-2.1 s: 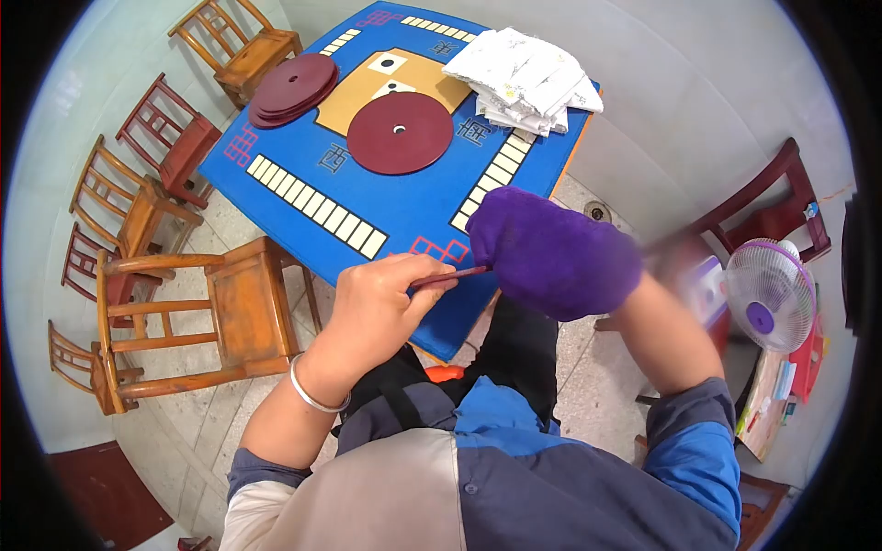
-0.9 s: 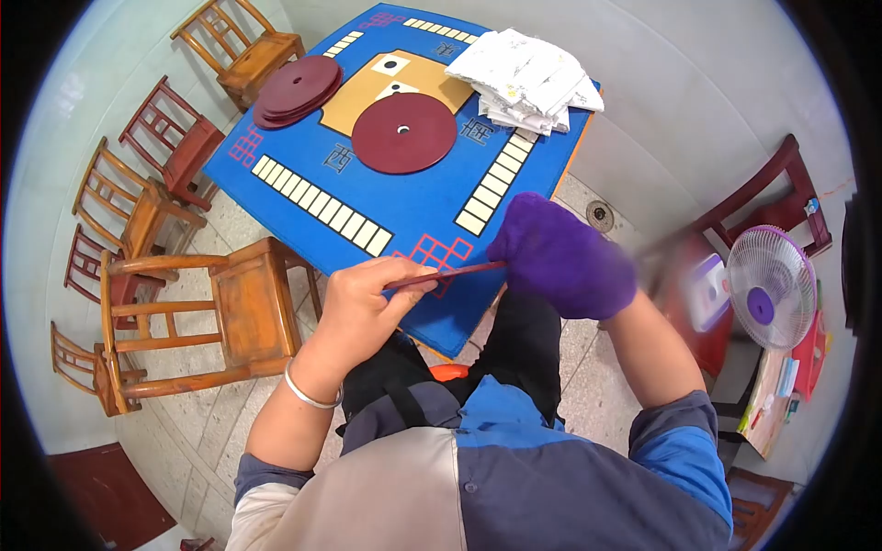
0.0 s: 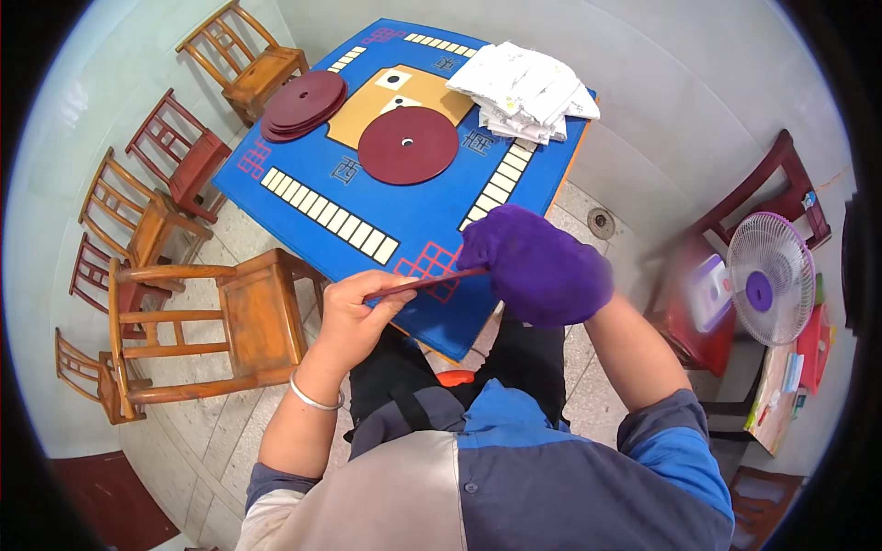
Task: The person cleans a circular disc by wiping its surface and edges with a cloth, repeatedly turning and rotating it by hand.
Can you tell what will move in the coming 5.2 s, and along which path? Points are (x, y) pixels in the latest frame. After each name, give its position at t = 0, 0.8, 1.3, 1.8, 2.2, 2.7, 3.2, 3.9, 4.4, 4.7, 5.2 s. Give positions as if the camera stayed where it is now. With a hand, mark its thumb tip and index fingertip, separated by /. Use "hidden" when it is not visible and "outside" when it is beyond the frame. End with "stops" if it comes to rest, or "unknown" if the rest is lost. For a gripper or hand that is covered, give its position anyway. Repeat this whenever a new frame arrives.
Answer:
maroon circular disc: (436, 280) (413, 288) (408, 282) (422, 269) (436, 270) (428, 236) (444, 271) (437, 227) (421, 200) (426, 270) (416, 260)
purple cloth: (537, 264) (510, 286) (545, 250) (513, 270) (472, 256) (457, 295) (455, 218) (465, 269) (409, 278) (454, 240) (449, 268)
left hand: (406, 296)/(410, 282) (384, 303)/(389, 290) (366, 302)/(367, 294) (391, 300)/(389, 286) (432, 333)/(422, 268) (464, 307)/(451, 249) (437, 325)/(429, 251) (463, 336)/(449, 274) (448, 316)/(438, 262) (428, 327)/(414, 259) (422, 321)/(403, 255)
right hand: (494, 281)/(475, 256) (467, 297)/(451, 274) (503, 260)/(487, 233) (482, 248)/(478, 225) (444, 233)/(438, 200) (415, 293)/(418, 222) (427, 190)/(414, 184) (434, 233)/(448, 232) (413, 225)/(421, 220) (451, 200)/(452, 204) (460, 260)/(455, 229)

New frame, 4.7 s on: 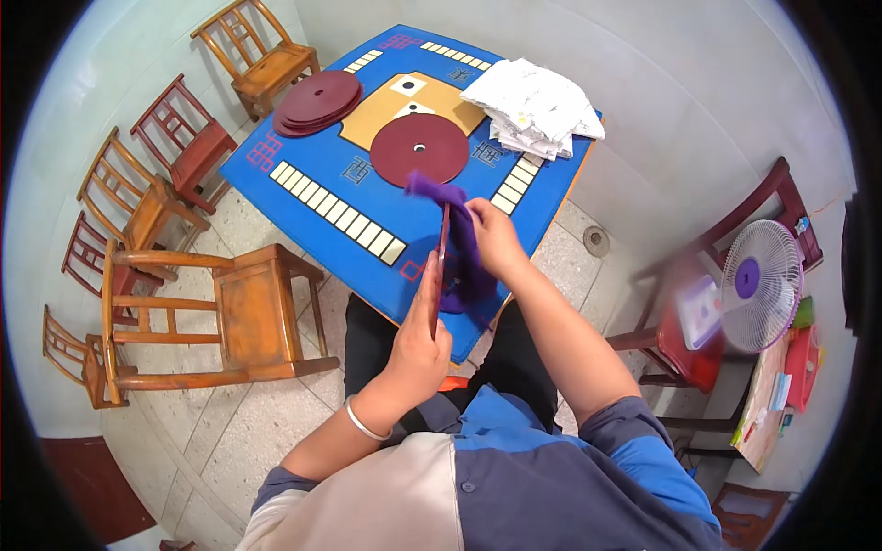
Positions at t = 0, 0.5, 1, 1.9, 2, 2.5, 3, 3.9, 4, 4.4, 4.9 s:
maroon circular disc: (440, 270) (429, 260) (431, 233) (452, 274) (451, 282) (444, 282) (433, 288) (447, 268) (457, 272) (452, 244) (445, 279)
purple cloth: (462, 245) (462, 270) (425, 280) (464, 206) (461, 240) (459, 235) (446, 250) (449, 207) (458, 204) (445, 291) (481, 253)
left hand: (436, 326)/(429, 259) (431, 320)/(418, 255) (454, 318)/(446, 272) (448, 333)/(441, 269) (449, 329)/(439, 267) (438, 344)/(429, 284) (456, 364)/(420, 286) (450, 325)/(442, 260) (452, 329)/(446, 263) (472, 319)/(450, 262) (441, 336)/(436, 277)
right hand: (462, 206)/(461, 210) (474, 262)/(470, 232) (410, 280)/(421, 251) (447, 213)/(454, 194) (443, 251)/(453, 225) (438, 183)/(431, 190) (420, 228)/(421, 221) (433, 209)/(444, 185) (441, 197)/(448, 178) (430, 299)/(431, 269) (484, 201)/(472, 199)

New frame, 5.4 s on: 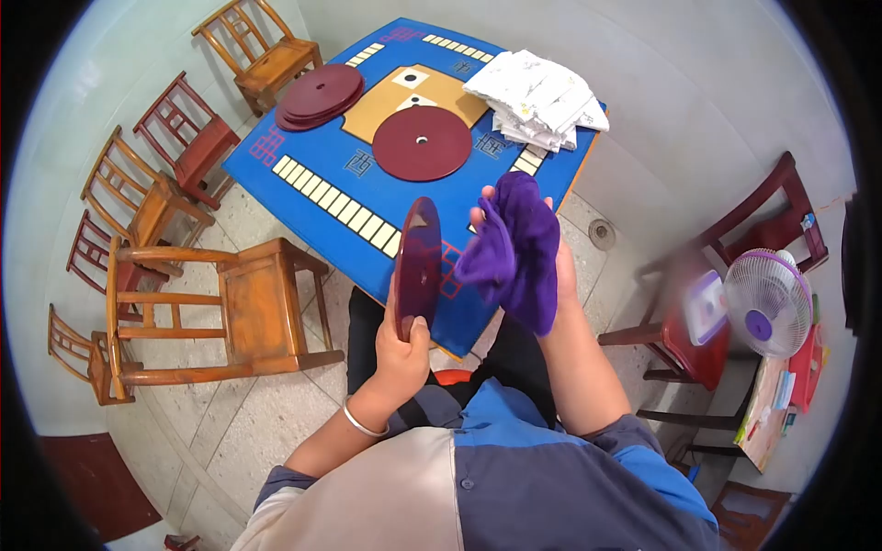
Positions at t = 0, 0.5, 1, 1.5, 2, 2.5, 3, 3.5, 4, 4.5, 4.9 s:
maroon circular disc: (418, 270) (422, 269) (430, 271) (450, 275) (449, 278) (455, 274) (454, 282) (470, 281) (466, 283) (454, 281) (452, 243)
purple cloth: (514, 252) (471, 278) (454, 277) (451, 204) (455, 203) (460, 193) (462, 225) (480, 199) (477, 199) (470, 212) (424, 277)
left hand: (418, 324)/(401, 268) (422, 322)/(402, 266) (440, 325)/(417, 268) (450, 334)/(446, 276) (447, 340)/(447, 283) (474, 337)/(438, 272) (467, 322)/(449, 255) (461, 340)/(458, 277) (453, 343)/(453, 278) (446, 336)/(444, 276) (445, 329)/(440, 284)
right hand: (538, 203)/(482, 202) (490, 258)/(467, 245) (437, 317)/(443, 272) (438, 224)/(443, 200) (434, 227)/(439, 203) (440, 207)/(440, 188) (446, 243)/(449, 216) (463, 224)/(467, 201) (453, 234)/(466, 204) (449, 216)/(456, 193) (410, 291)/(420, 258)

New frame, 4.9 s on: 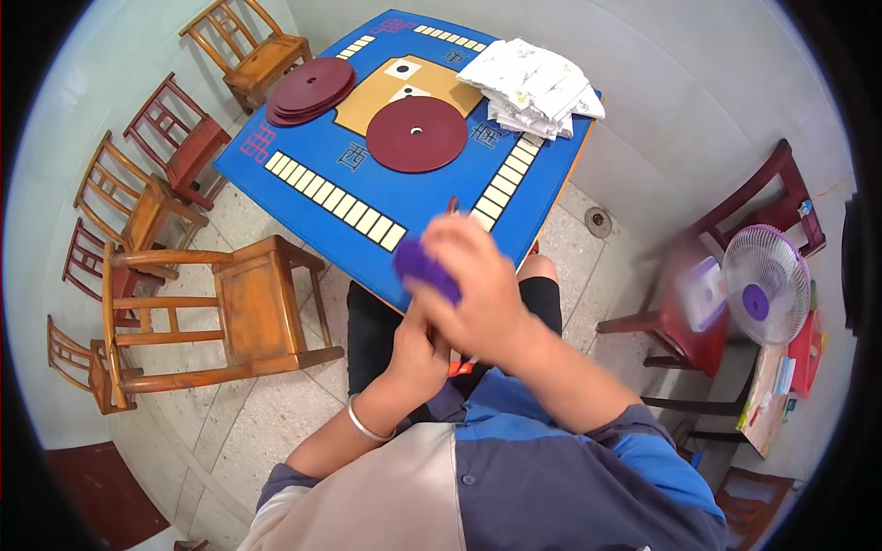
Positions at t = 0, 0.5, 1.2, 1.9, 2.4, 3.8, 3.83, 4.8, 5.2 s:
maroon circular disc: (452, 234) (437, 289) (454, 268) (475, 267) (440, 262) (439, 288) (440, 288) (434, 289) (433, 291)
purple cloth: (426, 270) (468, 251) (481, 198) (491, 198) (497, 223) (444, 256) (436, 262) (414, 279) (409, 259)
left hand: (448, 323)/(441, 277) (441, 346)/(426, 289) (463, 327)/(446, 256) (479, 324)/(478, 259) (440, 324)/(431, 259) (411, 310)/(417, 312) (413, 311)/(419, 314) (413, 310)/(423, 323) (413, 311)/(423, 321)
right hand: (412, 285)/(421, 251) (463, 206)/(456, 198) (463, 186)/(464, 174) (475, 218)/(488, 188) (495, 188)/(487, 179) (442, 277)/(443, 244) (439, 278)/(438, 246) (417, 278)/(399, 260) (417, 266)/(401, 247)

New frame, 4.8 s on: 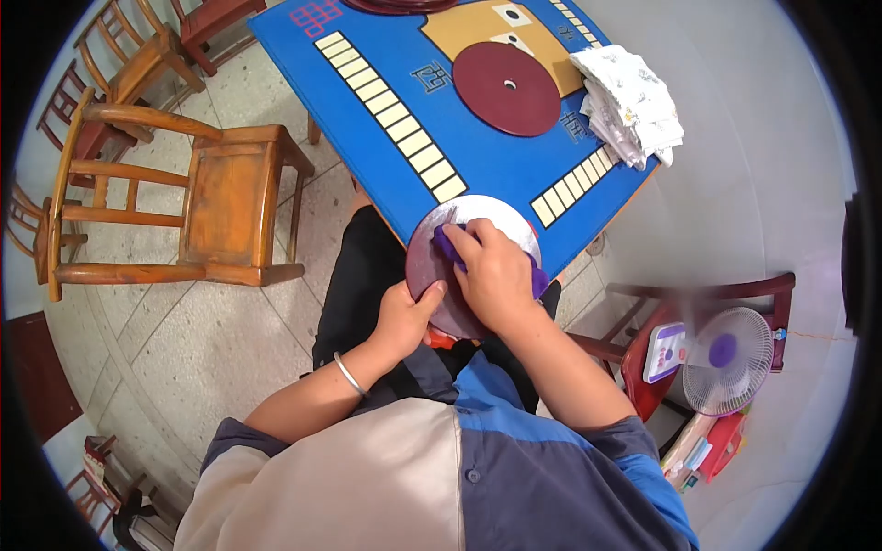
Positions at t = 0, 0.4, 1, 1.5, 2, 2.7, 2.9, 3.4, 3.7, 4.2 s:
purple cloth: (462, 249) (465, 225) (464, 245) (485, 281) (507, 202) (510, 258) (495, 270) (480, 242) (466, 263) (468, 284)
left hand: (443, 281)/(444, 297) (444, 283)/(446, 295) (442, 281)/(445, 292) (441, 281)/(444, 291) (443, 315)/(449, 318) (433, 283)/(431, 292) (451, 299)/(450, 300) stops
right hand: (463, 249)/(454, 222) (469, 236)/(462, 208) (476, 246)/(466, 222) (468, 275)/(455, 246) (510, 211)/(512, 188) (510, 266)/(516, 241) (490, 289)/(489, 263) (490, 252)/(482, 232) (480, 264)/(472, 242) (456, 279)/(444, 257)

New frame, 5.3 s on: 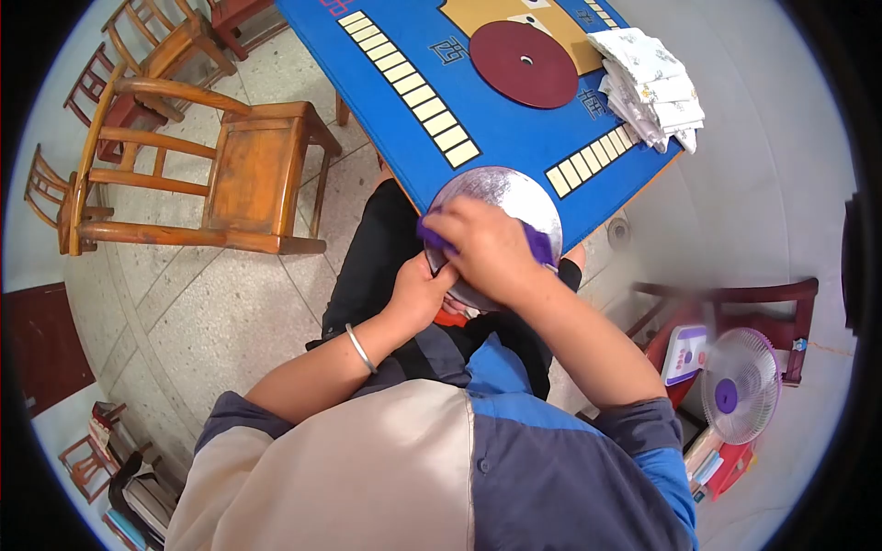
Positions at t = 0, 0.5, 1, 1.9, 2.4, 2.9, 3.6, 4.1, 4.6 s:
purple cloth: (471, 238) (463, 208) (520, 187) (512, 178) (539, 169) stops
left hand: (459, 260)/(459, 263) (459, 258)/(460, 261) (460, 259)/(462, 261) (459, 259)/(461, 262) (457, 261)/(456, 260) (483, 278)/(497, 218) (487, 265)/(502, 200) (459, 246)/(487, 219) (450, 250)/(485, 223)
right hand: (456, 232)/(440, 214) (470, 224)/(458, 203) (510, 217)/(503, 189) (505, 203)/(499, 178) (539, 177)/(544, 156) (533, 185)/(534, 161) stops

